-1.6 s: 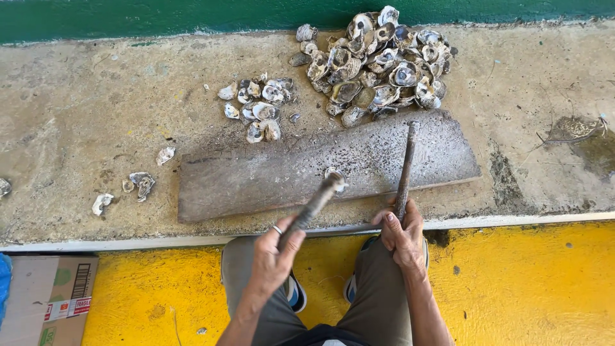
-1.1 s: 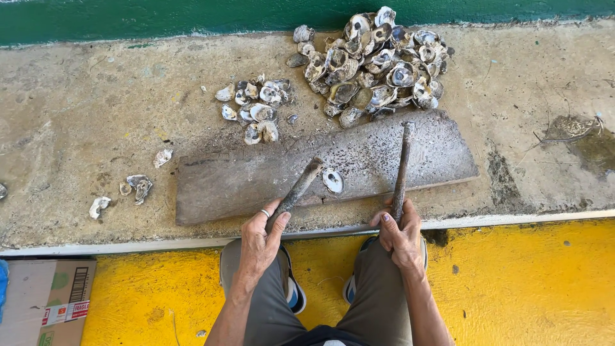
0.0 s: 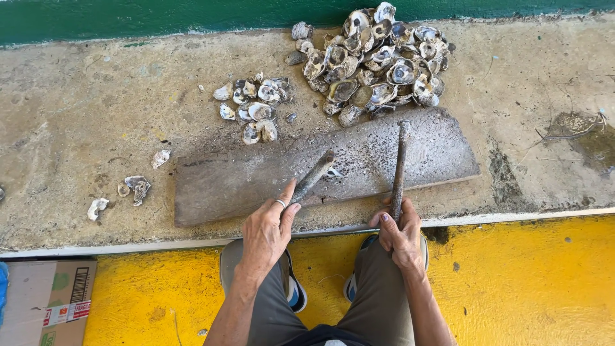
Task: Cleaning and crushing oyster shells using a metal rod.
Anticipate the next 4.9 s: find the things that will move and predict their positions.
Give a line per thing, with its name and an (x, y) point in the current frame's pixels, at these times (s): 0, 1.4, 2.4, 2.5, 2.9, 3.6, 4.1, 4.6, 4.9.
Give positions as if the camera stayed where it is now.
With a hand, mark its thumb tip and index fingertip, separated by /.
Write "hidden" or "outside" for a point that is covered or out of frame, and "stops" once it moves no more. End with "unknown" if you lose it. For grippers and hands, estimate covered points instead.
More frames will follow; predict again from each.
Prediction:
long metal rod: (399, 175) (362, 181) (376, 165) (366, 172) (350, 183) (349, 179) (365, 171) stops
right hand: (383, 212)/(386, 201) (378, 219)/(380, 187) (396, 214)/(402, 182) (382, 215)/(383, 186) (368, 218)/(363, 187) (377, 223)/(371, 191) (382, 210)/(381, 180) (382, 219)/(379, 186) (382, 216)/(380, 183)

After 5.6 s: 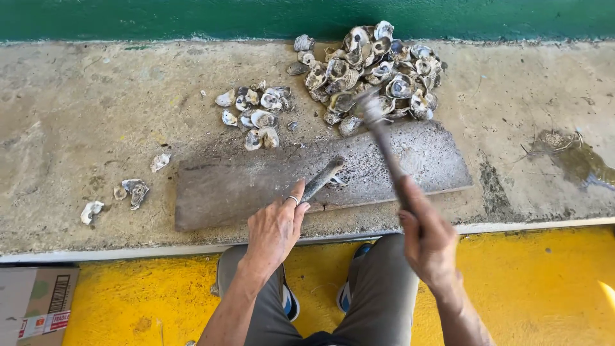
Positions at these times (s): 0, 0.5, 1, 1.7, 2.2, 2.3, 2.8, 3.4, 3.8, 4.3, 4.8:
wooden-handled spike tool: (315, 185) (315, 187) (357, 222) (358, 250) (376, 250) (383, 247) (381, 247) (382, 245) (383, 242) (383, 240) (381, 249)
long metal rod: (390, 161) (363, 169) (372, 176) (389, 185) (413, 182) (421, 180) (394, 187) (396, 184) (398, 183) (397, 183) (396, 188)
oval white oyster shell: (336, 179) (336, 179) (336, 179) (347, 196) (328, 188) (329, 191) (315, 187) (381, 67) hidden hidden hidden
left hand: (306, 207)/(300, 182) (306, 208)/(300, 183) (357, 264)/(339, 220) (335, 199)/(341, 177) (314, 185)/(323, 166) (314, 190)/(323, 171) (317, 177)/(322, 162) (359, 60)/(362, 43) (277, 87)/(262, 56) (255, 100)/(250, 98) (320, 144)/(314, 145)
right hand: (406, 209)/(413, 180) (384, 213)/(381, 188) (355, 221)/(371, 198) (359, 237)/(378, 209) (378, 237)/(394, 213) (384, 232)/(402, 207) (380, 226)/(387, 210) (381, 222)/(387, 203) (382, 221)/(390, 203) (383, 220)/(388, 203) (380, 223)/(385, 206)

